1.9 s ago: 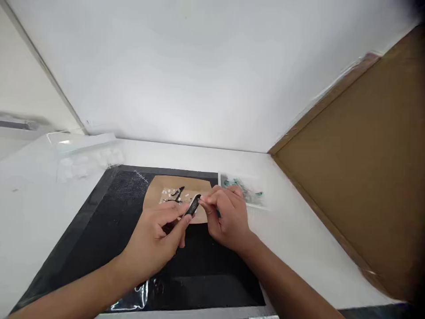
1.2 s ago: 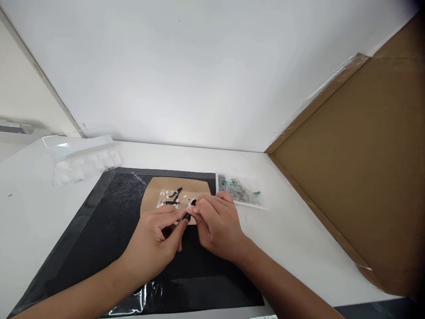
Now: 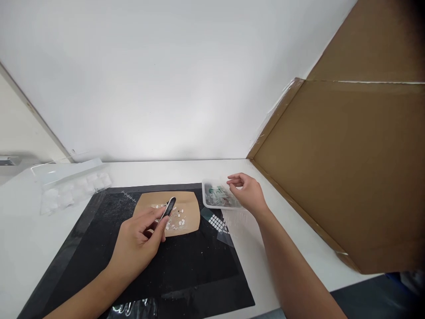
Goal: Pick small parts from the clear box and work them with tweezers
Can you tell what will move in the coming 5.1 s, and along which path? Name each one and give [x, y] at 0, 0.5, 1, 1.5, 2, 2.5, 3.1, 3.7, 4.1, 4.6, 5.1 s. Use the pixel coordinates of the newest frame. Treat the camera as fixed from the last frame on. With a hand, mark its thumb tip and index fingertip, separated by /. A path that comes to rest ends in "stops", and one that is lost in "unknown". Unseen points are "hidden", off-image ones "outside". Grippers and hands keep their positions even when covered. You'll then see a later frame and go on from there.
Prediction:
right hand: [233, 186]/[228, 179] [227, 183]/[229, 185] [233, 175]/[231, 184] [247, 184]/[249, 160] [237, 198]/[234, 185] [230, 202]/[235, 200] [237, 185]/[236, 187] [232, 187]/[231, 191] [233, 182]/[227, 182] [224, 186]/[218, 187] [234, 182]/[229, 178]

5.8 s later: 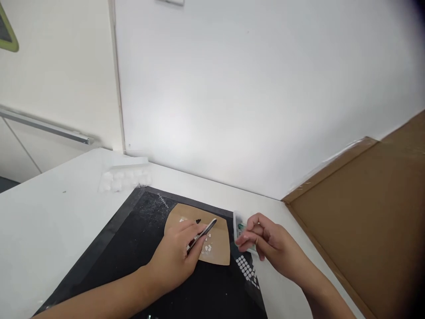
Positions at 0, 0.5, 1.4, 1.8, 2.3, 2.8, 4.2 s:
black and silver tweezers: [203, 233] [204, 235] [211, 235] [212, 236] [210, 233] [210, 236] [207, 230]
left hand: [204, 237]/[211, 231] [205, 238]/[214, 230] [213, 243]/[217, 241] [214, 245]/[219, 239] [211, 242]/[214, 234] [212, 245]/[214, 245] [208, 239]/[212, 233]
right hand: [244, 228]/[247, 233] [221, 244]/[213, 237] [217, 241]/[216, 245] [219, 239]/[216, 238] [219, 237]/[216, 238] [216, 239]/[218, 250] [262, 214]/[262, 211]

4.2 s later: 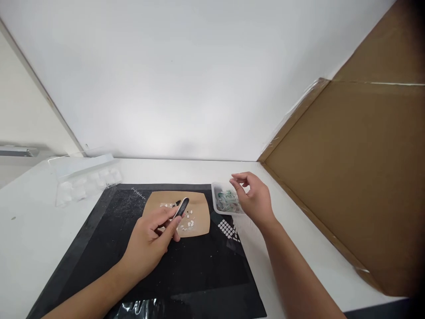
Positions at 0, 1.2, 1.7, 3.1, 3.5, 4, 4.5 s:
right hand: [232, 180]/[233, 177] [257, 174]/[252, 164] [247, 174]/[233, 172] [242, 179]/[236, 177] [217, 192]/[218, 191] [224, 184]/[222, 186] [214, 194]/[210, 189]

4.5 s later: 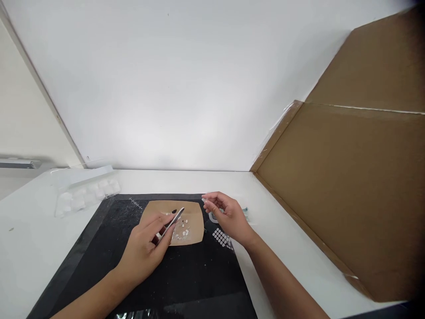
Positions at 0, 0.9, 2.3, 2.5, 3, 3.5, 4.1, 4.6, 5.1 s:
left hand: [172, 228]/[178, 216] [177, 230]/[183, 221] [180, 232]/[183, 244] [178, 231]/[175, 256] [178, 230]/[177, 249] [177, 228]/[183, 237] [172, 227]/[181, 219] stops
right hand: [206, 202]/[203, 198] [183, 227]/[180, 220] [186, 223]/[191, 232] [185, 225]/[191, 234] [183, 225]/[189, 234] [187, 221]/[193, 230] [233, 192]/[232, 188] [222, 201]/[223, 198] [225, 193]/[220, 198]

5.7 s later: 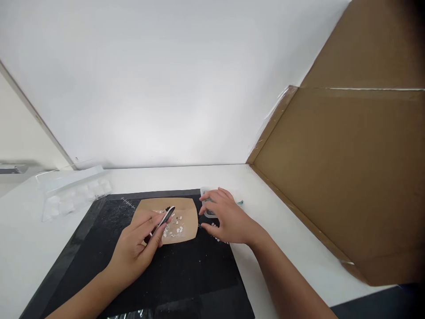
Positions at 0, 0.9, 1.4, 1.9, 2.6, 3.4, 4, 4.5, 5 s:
black and silver tweezers: [164, 220] [165, 221] [164, 222] [163, 226] [163, 225] [170, 229] [172, 227] [173, 226] [169, 226]
tan tray with small pieces: [165, 221] [165, 221] [153, 220] stops
small dark green piece: [201, 226] [201, 226] [201, 226] [198, 226] [200, 227] [196, 203] [71, 265] outside outside
left hand: [163, 227]/[173, 217] [162, 228]/[172, 215] [162, 229]/[172, 216] [162, 231]/[174, 218] [162, 229]/[173, 215] [167, 233]/[180, 220] [163, 236]/[168, 239] [166, 236]/[176, 222] [166, 233]/[178, 217]
right hand: [205, 224]/[203, 216] [199, 227]/[196, 223] [201, 215]/[191, 220] [200, 227]/[199, 227] [202, 227]/[202, 226] [192, 207]/[198, 201] [15, 241]/[13, 234] [120, 156]/[116, 159] [220, 191]/[220, 197]

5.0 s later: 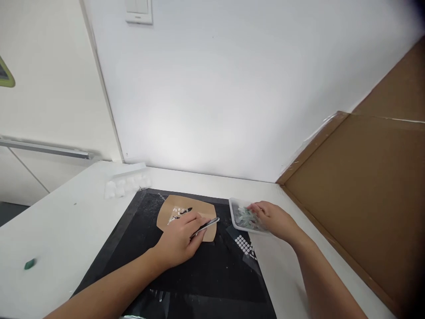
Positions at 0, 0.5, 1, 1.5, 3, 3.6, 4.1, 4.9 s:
right hand: [251, 204]/[248, 211] [248, 215]/[245, 210] [255, 207]/[253, 202] [262, 204]/[255, 201] [262, 216]/[262, 217] [258, 209]/[255, 214] [285, 198]/[276, 208] [254, 217]/[253, 216]

